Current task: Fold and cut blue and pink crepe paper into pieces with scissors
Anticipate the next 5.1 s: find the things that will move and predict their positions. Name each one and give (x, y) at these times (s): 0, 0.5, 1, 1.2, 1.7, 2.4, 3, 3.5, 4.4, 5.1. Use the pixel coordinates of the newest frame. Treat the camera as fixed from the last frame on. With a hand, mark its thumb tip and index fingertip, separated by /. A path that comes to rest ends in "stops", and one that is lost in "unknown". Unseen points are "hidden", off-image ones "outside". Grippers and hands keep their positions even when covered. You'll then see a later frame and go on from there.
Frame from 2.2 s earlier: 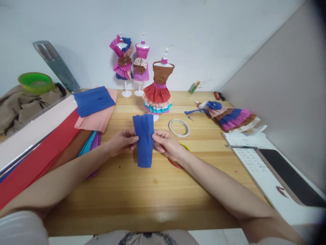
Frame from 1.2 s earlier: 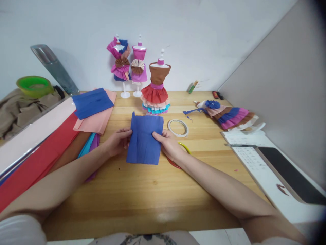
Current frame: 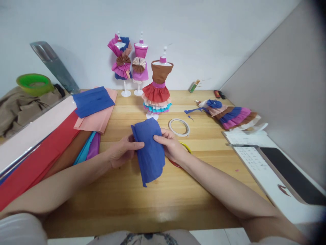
folded blue crepe paper strip: (149, 150) (147, 140) (146, 142) (146, 143) (142, 144) (141, 143) (143, 143) (142, 139) (144, 148) (145, 145)
left hand: (147, 143)/(150, 136) (139, 133)/(139, 128) (139, 133)/(139, 129) (139, 134)/(140, 131) (142, 134)/(144, 133) (148, 141)/(147, 137) (149, 144)/(147, 139) (144, 137)/(144, 135) (139, 139)/(144, 139) (141, 132)/(145, 135)
right hand: (152, 137)/(151, 137) (156, 129)/(157, 130) (153, 132)/(156, 133) (150, 135)/(152, 137) (153, 133)/(147, 133) (147, 140)/(154, 142) (147, 137)/(154, 140) (149, 136)/(152, 136) (154, 133)/(148, 134) (148, 136)/(153, 137)

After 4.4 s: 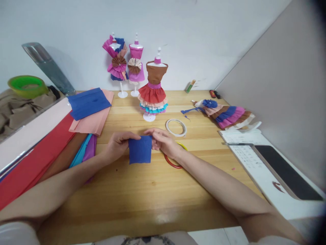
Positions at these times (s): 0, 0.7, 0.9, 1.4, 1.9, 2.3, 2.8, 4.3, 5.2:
folded blue crepe paper strip: (141, 150) (141, 147) (140, 148) (138, 148) (138, 149) (137, 150) (137, 143) (140, 132) (139, 131)
left hand: (135, 140)/(140, 140) (138, 134)/(142, 136) (142, 142)/(142, 144) (141, 140)/(142, 141) (142, 143)/(143, 144) (142, 142)/(142, 144) (144, 148)/(142, 141) (140, 138)/(138, 142) (137, 134)/(131, 139)
right hand: (150, 134)/(145, 135) (145, 137)/(150, 138) (146, 136)/(148, 139) (145, 136)/(149, 143) (143, 139)/(150, 146) (143, 140)/(148, 145) (142, 140)/(146, 142) (143, 137)/(148, 142) (145, 135)/(149, 140)

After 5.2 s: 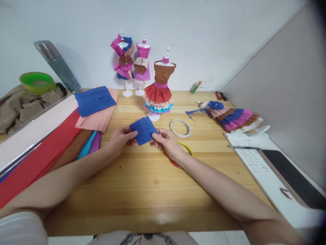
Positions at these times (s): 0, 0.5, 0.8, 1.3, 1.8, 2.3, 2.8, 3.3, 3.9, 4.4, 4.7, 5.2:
folded blue crepe paper strip: (144, 130) (144, 132) (144, 134) (144, 133) (146, 133) (146, 132) (143, 130) (141, 132) (147, 142) (149, 139) (146, 136) (146, 136)
left hand: (141, 132)/(136, 138) (145, 138)/(139, 141) (144, 135)/(137, 140) (137, 126)/(135, 137) (138, 130)/(138, 126) (138, 129)/(134, 131) (137, 128)/(136, 125) (139, 130)/(130, 135) (148, 143)/(144, 137) (147, 143)/(140, 145) (144, 137)/(137, 144) (145, 138)/(135, 142)
right hand: (150, 134)/(153, 139) (149, 135)/(151, 134) (151, 135)/(154, 135) (154, 135)/(154, 133) (155, 131)/(155, 135) (155, 131)/(154, 127) (152, 135)/(154, 126) (152, 134)/(153, 129) (147, 137)/(148, 136) (151, 134)/(152, 137) (149, 136)/(151, 137) (149, 141)/(153, 141)

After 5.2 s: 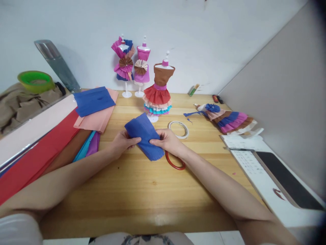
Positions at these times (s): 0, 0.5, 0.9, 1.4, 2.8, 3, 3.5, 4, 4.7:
folded blue crepe paper strip: (145, 137) (145, 136) (143, 134) (146, 135) (143, 129) stops
left hand: (144, 139)/(134, 143) (144, 139)/(135, 141) (146, 142)/(137, 142) (136, 127)/(135, 129) (137, 129)/(135, 125) (137, 128)/(136, 126) (125, 118)/(134, 120) (137, 131)/(136, 127) (136, 129)/(136, 126)
right hand: (148, 142)/(152, 142) (149, 140)/(151, 140) (148, 141)/(150, 140) (155, 141)/(157, 140) (157, 129)/(158, 129) (158, 128)/(158, 129) (158, 128)/(158, 129) stops

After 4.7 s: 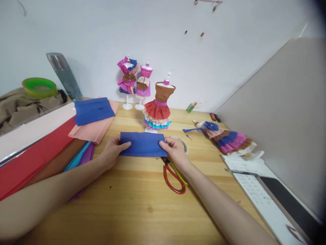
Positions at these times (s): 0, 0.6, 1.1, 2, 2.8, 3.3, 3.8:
folded blue crepe paper strip: (143, 144) (145, 141) (146, 141) (139, 151) (147, 159) (138, 157) (138, 158)
wide blue crepe paper piece: (94, 111) (94, 111) (94, 111) (86, 86) (130, 146) (102, 103) (53, 105)
left hand: (134, 143)/(135, 139) (136, 146)/(133, 143) (133, 141)/(128, 145) (76, 97)/(79, 102) (121, 160)/(120, 164) (79, 97)/(78, 95) (26, 96)/(24, 94)
right hand: (158, 142)/(159, 147) (157, 145)/(158, 144) (157, 144)/(157, 143) (149, 153)/(153, 155) (152, 159)/(158, 163) (154, 159)/(163, 162) (154, 160)/(162, 163)

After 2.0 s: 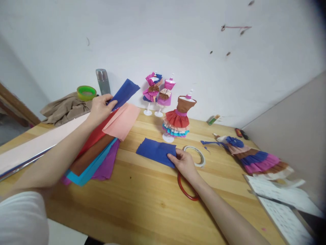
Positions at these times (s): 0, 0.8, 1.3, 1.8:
folded blue crepe paper strip: (157, 152) (163, 161) (155, 158) (155, 158)
wide blue crepe paper piece: (124, 94) (149, 146) (133, 107) (96, 105)
left hand: (115, 101)/(116, 105) (140, 156)/(139, 160) (118, 101)/(117, 100) (82, 98)/(80, 96)
right hand: (166, 155)/(169, 158) (168, 161)/(174, 166) (170, 162)/(179, 166) (169, 163)/(178, 167)

